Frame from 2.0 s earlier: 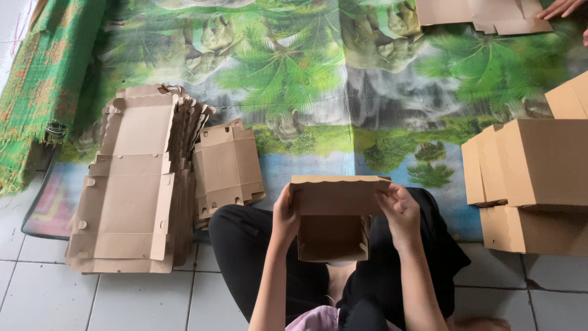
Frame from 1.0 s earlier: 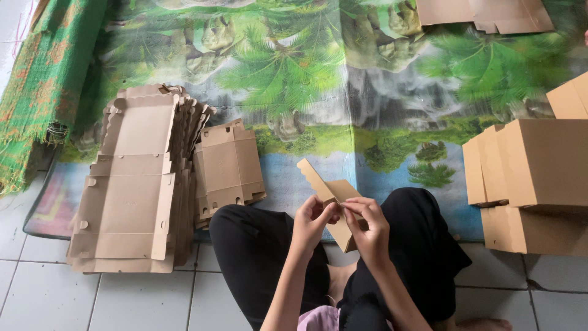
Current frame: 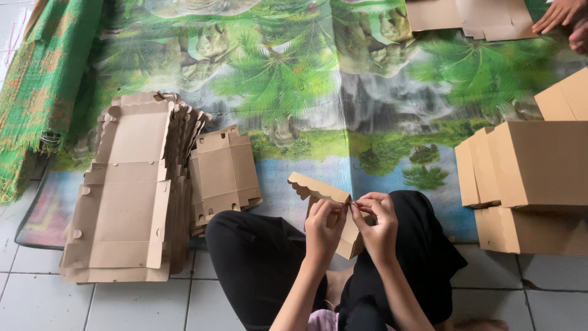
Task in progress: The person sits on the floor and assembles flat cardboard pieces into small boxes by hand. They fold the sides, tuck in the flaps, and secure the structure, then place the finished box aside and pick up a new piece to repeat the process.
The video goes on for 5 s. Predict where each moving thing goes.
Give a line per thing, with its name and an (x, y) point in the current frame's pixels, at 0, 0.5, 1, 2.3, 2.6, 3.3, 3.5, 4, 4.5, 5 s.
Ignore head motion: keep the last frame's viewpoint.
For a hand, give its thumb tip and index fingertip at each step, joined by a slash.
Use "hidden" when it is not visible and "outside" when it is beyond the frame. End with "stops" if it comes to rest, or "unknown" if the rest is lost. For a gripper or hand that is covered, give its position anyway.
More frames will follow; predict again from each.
small brown cardboard box: (331, 208) (330, 206) (330, 208) (329, 193) (335, 202) (339, 199) (339, 204) (335, 201) (336, 206) (333, 211)
left hand: (346, 210)/(342, 210) (344, 209)/(341, 206) (346, 207)/(344, 207) (348, 210)/(348, 210) (349, 211)/(349, 212) (341, 207)/(338, 203) (347, 210)/(337, 207) (342, 209)/(336, 205) (326, 203)/(327, 204) (331, 206)/(328, 208)
right hand: (351, 205)/(356, 203) (348, 205)/(353, 202) (354, 205)/(352, 204) (354, 218)/(353, 212) (355, 213)/(355, 212) (356, 214)/(345, 205) (357, 217)/(344, 210) (361, 219)/(343, 208) (354, 221)/(338, 205) (337, 229)/(335, 198)

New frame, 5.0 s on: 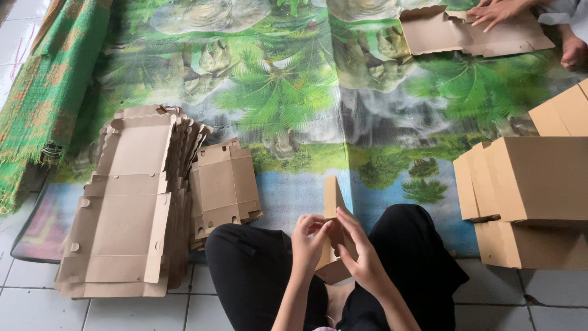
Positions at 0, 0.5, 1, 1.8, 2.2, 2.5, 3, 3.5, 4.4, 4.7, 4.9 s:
small brown cardboard box: (334, 226) (327, 212) (369, 198) (343, 196) (338, 199) (332, 197) (329, 198) (332, 199) (325, 192) (328, 183) (326, 175)
left hand: (331, 222)/(329, 223) (349, 224)/(347, 226) (284, 215)/(280, 202) (347, 239)/(304, 190) (353, 261)/(334, 197) (344, 241)/(335, 202) (343, 236)/(340, 204) (338, 240)/(307, 196) (330, 228)/(325, 200) (324, 212)/(311, 185) (330, 208)/(317, 180)
right hand: (338, 245)/(336, 213) (354, 241)/(354, 213) (403, 221)/(415, 206) (374, 228)/(384, 212) (367, 232)/(367, 207) (364, 233)/(361, 210) (353, 237)/(352, 211) (342, 241)/(344, 215) (338, 232)/(337, 211) (343, 220)/(348, 196) (347, 211)/(353, 190)

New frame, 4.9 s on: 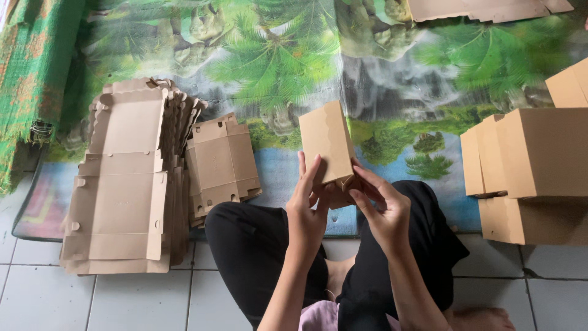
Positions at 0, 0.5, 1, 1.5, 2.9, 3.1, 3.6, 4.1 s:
small brown cardboard box: (327, 152) (326, 151) (327, 155) (330, 171) (312, 195) (311, 192) stops
left hand: (331, 187)/(317, 157) (334, 189)/(319, 162) (337, 193)/(324, 167) (338, 195)/(336, 187) (313, 210)/(308, 210) (311, 208)/(306, 210) (300, 205)/(293, 209) (301, 203)/(294, 205)
right hand: (349, 190)/(355, 167) (344, 193)/(359, 175) (354, 193)/(357, 196) (346, 194)/(350, 196) (316, 211)/(319, 212) (314, 211)/(319, 214) (305, 217)/(305, 218) (313, 210)/(301, 185)

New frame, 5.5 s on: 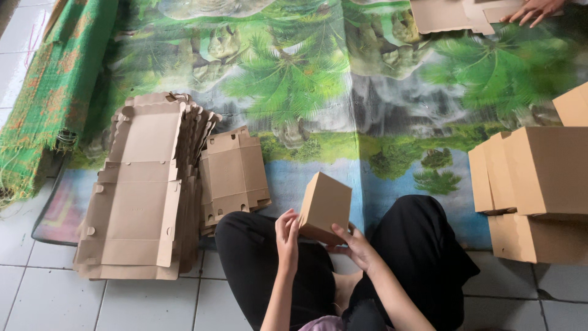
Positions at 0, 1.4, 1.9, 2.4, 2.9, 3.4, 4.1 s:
small brown cardboard box: (325, 208) outside (576, 256) (553, 245) stops
left hand: (296, 221)/(298, 217) (347, 250)/(333, 229) (344, 252)/(334, 232) (345, 250)/(338, 232) (343, 249)/(338, 231) (233, 216)/(238, 208) (165, 232)/(163, 234)
right hand: (334, 227)/(334, 219) outside outside/(586, 276) (586, 272)/outside (391, 236)/(402, 213) (377, 207)/(383, 198) (392, 212)/(398, 206)

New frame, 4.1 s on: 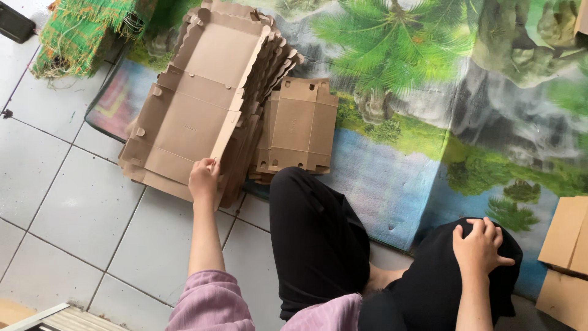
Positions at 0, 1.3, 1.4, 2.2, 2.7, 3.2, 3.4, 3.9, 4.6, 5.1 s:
flat scalloped cardboard box blank: (196, 101) (255, 141) (280, 165) (428, 152) (438, 179) (413, 158) (409, 155) (414, 153) (407, 158) (408, 155)
left hand: (217, 163)/(214, 164) (99, 181)/(121, 193) (113, 188)/(139, 207) (533, 133)/outside (387, 217)/(408, 200) (380, 175)/(369, 167) (374, 182)/(368, 160) (399, 215)/(405, 192) (390, 214)/(396, 193) (392, 215)/(396, 193)
right hand: (460, 228)/(467, 225) (436, 238)/(466, 209) (430, 246)/(465, 205) (459, 255)/(459, 244) (438, 264)/(431, 251) (417, 218)/(417, 189) (410, 221)/(404, 191) (446, 208)/(458, 190) (424, 209)/(424, 184) (435, 183)/(431, 162)

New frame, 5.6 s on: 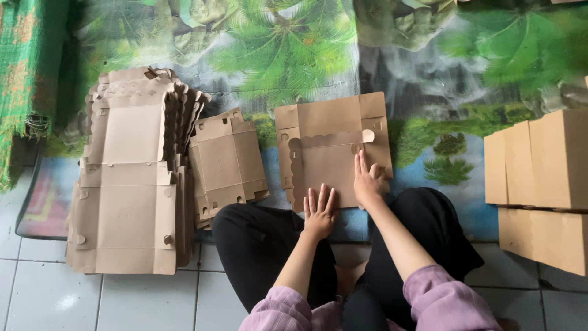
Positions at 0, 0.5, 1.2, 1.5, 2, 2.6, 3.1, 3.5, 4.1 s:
left hand: (338, 214)/(334, 192) (338, 215)/(335, 193) (306, 219)/(295, 200) (316, 228)/(314, 204) (318, 224)/(317, 210) (309, 213)/(315, 204) (310, 222)/(316, 203) (305, 230)/(315, 206) (326, 208)/(308, 193)
right hand: (364, 177)/(358, 157) (364, 213)/(359, 190) (361, 227)/(359, 204) (359, 231)/(358, 205) (323, 219)/(306, 198) (310, 200)/(307, 173) (313, 174)/(304, 151) (315, 197)/(304, 179) (332, 236)/(319, 219)

